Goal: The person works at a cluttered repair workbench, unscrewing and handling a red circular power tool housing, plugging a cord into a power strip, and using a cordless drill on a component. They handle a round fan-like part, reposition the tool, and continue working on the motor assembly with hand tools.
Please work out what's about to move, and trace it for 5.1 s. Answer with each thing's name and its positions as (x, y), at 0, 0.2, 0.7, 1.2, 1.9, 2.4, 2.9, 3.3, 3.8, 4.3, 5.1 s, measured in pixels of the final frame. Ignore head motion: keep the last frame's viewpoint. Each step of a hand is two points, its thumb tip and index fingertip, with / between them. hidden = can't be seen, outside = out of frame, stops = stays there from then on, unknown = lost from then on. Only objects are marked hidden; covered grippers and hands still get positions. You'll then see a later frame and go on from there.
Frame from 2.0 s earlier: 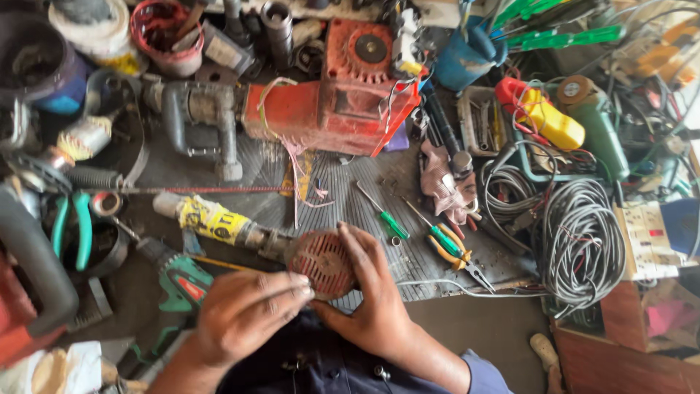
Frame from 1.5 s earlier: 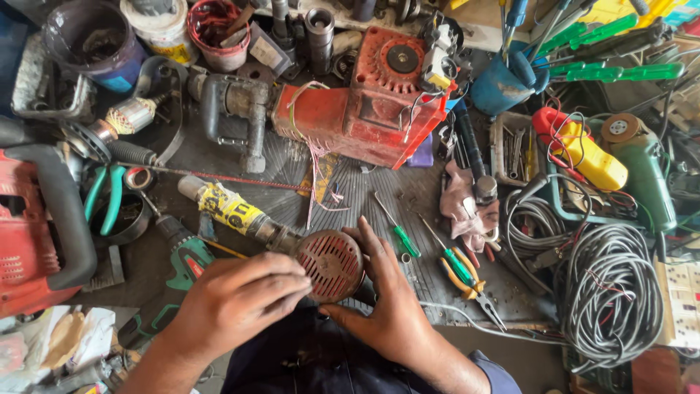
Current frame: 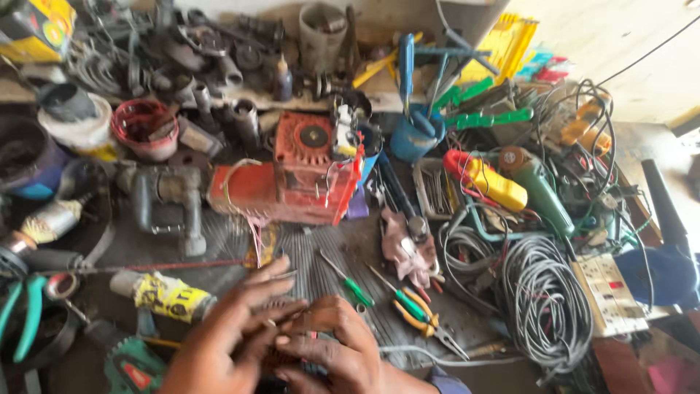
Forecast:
red and grey rotary hammer with yellow tape: (235, 317) (220, 312) (202, 309) (252, 332) (225, 320) (231, 318) (237, 310) (238, 305) (203, 289) (166, 273) (232, 313)
green cordless drill: (136, 366) (136, 366) (136, 366) (136, 366) (141, 376) outside (125, 384) (150, 366) (303, 345) (227, 356) outside
left hand: (262, 333)/(276, 290) (280, 335)/(300, 283) (287, 330)/(311, 269) (234, 296)/(237, 240) outside/(105, 345) outside outside/(137, 323) outside/(206, 293) (268, 391)/(319, 285) outside/(249, 286) outside/(154, 376)
right hand: (285, 365)/(288, 339) (290, 349)/(298, 325) (290, 325)/(288, 307) (302, 300)/(297, 294) (301, 315)/(299, 307) (295, 326)/(289, 311) (294, 332)/(291, 312) (283, 347)/(284, 304) (285, 365)/(282, 312) (270, 381)/(278, 287) (248, 368)/(269, 272)

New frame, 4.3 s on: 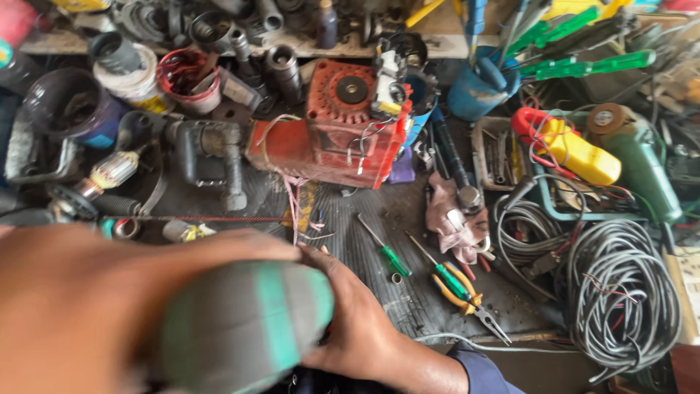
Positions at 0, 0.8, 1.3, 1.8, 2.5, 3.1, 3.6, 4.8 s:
red and grey rotary hammer with yellow tape: (195, 232) (257, 277) (258, 275) (260, 274) (257, 275) (255, 282) (239, 303) (264, 333)
green cordless drill: (246, 323) (188, 376) (198, 370) (200, 370) (210, 377) (185, 372) (85, 358) hidden
left hand: (221, 378)/(268, 256) (154, 387)/(191, 323) (157, 379)/(191, 315) (158, 377)/(189, 311) (163, 376)/(188, 309) (163, 343)/(144, 294) (99, 323)/(75, 270) outside/(338, 333)
right hand: (294, 346)/(306, 254) (273, 330)/(294, 241) (271, 330)/(293, 243) (275, 331)/(284, 252) (265, 342)/(279, 261) (264, 342)/(278, 260) (260, 325)/(284, 258) (301, 381)/(345, 342)

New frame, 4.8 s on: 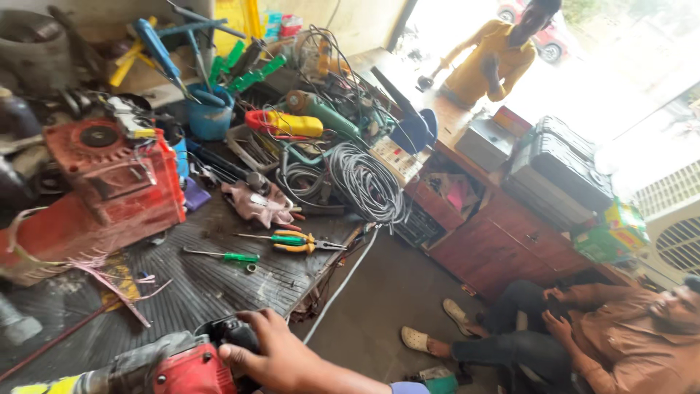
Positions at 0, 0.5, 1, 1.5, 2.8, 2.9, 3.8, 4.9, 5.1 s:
red and grey rotary hammer with yellow tape: (164, 367) (158, 370) (139, 354) (179, 322) (164, 349) (161, 357) (155, 334) (120, 324) (121, 321)
left hand: (255, 371)/(231, 324) (230, 392)/(209, 345) outside/(215, 368) (209, 238)/(210, 226) (196, 240)/(204, 232) (197, 242)/(205, 241) (191, 243)/(190, 241) (193, 312)/(184, 292) (193, 311)/(184, 291)
right hand: (226, 359)/(239, 315) (222, 324)/(222, 332) (222, 331)/(210, 303) (238, 333)/(208, 311) (227, 349)/(220, 316) (227, 369)/(214, 333) (226, 339)/(219, 301) (211, 340)/(208, 291) (213, 339)/(207, 292)

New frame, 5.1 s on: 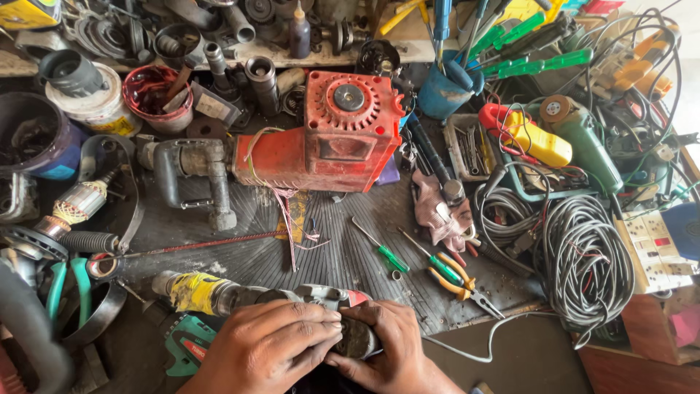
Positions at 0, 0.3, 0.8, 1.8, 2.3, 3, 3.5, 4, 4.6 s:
left hand: (329, 346)/(332, 327) (334, 340)/(334, 324) (332, 331)/(330, 319) (338, 346)/(332, 333) (338, 347)/(331, 334) (333, 346)/(312, 322) (340, 348)/(332, 310) (336, 345)/(341, 324) (334, 345)/(334, 327)
right hand: (330, 362)/(350, 314) (328, 356)/(350, 308) (343, 308)/(349, 299) (333, 363)/(360, 315) (330, 370)/(357, 322) stops

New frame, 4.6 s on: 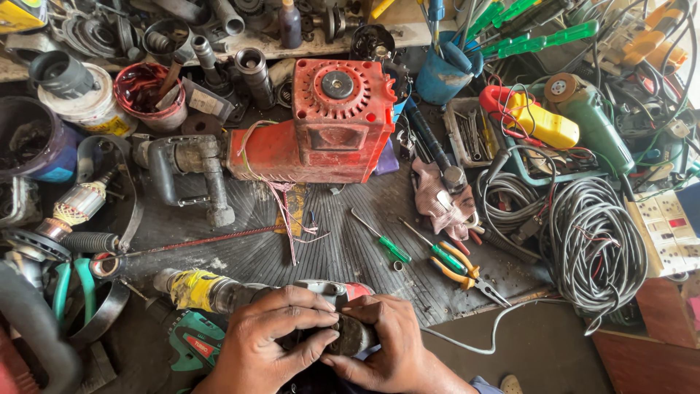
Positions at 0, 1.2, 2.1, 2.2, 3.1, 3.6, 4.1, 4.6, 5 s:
red and grey rotary hammer with yellow tape: (262, 299) (264, 309) (269, 306) (269, 307) (262, 311) (269, 325) (262, 336) (261, 339) (267, 338)
green cordless drill: (196, 340) (196, 340) (196, 340) (196, 340) (196, 340) (196, 340) outside outside outside
left hand: (329, 337)/(329, 319) (324, 360)/(311, 347) (332, 366)/(320, 354) (336, 363)/(320, 352) (322, 365)/(300, 341) (218, 393)/(172, 336) outside/(43, 373) outside outside
right hand: (328, 361)/(352, 313) (332, 364)/(337, 314) (341, 371)/(338, 312) (341, 371)/(338, 312) (329, 381)/(333, 311) (311, 374)/(328, 325) (310, 378)/(323, 341) stops

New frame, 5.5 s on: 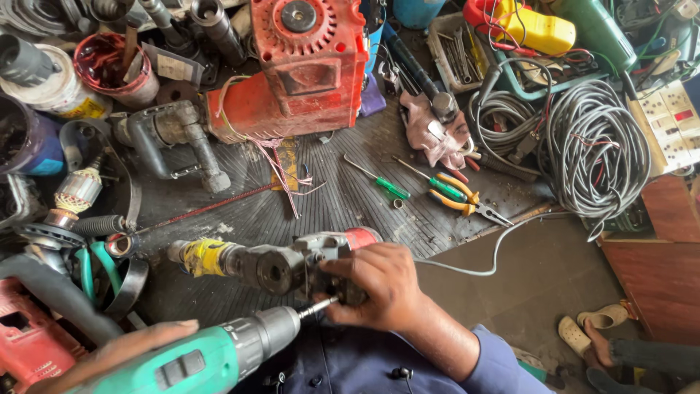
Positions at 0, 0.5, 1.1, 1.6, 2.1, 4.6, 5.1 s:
red and grey rotary hammer with yellow tape: (279, 268) (277, 268) (277, 266) (276, 256) (274, 252) hidden hidden
green cordless drill: (186, 361) (155, 363) (177, 356) (177, 353) (212, 355) hidden hidden
grey power cord: (492, 273) (492, 273) (492, 273) (492, 273) (492, 273) (518, 233) (515, 235)
left hand: (152, 386)/(184, 338) (127, 375)/(162, 333) outside/(164, 334) (141, 379)/(178, 318) (205, 372)/(229, 328) unknown
right hand: (322, 303)/(329, 267) (319, 285)/(334, 272) (319, 287)/(335, 272) (322, 293)/(340, 249) (345, 277)/(343, 221) outside outside

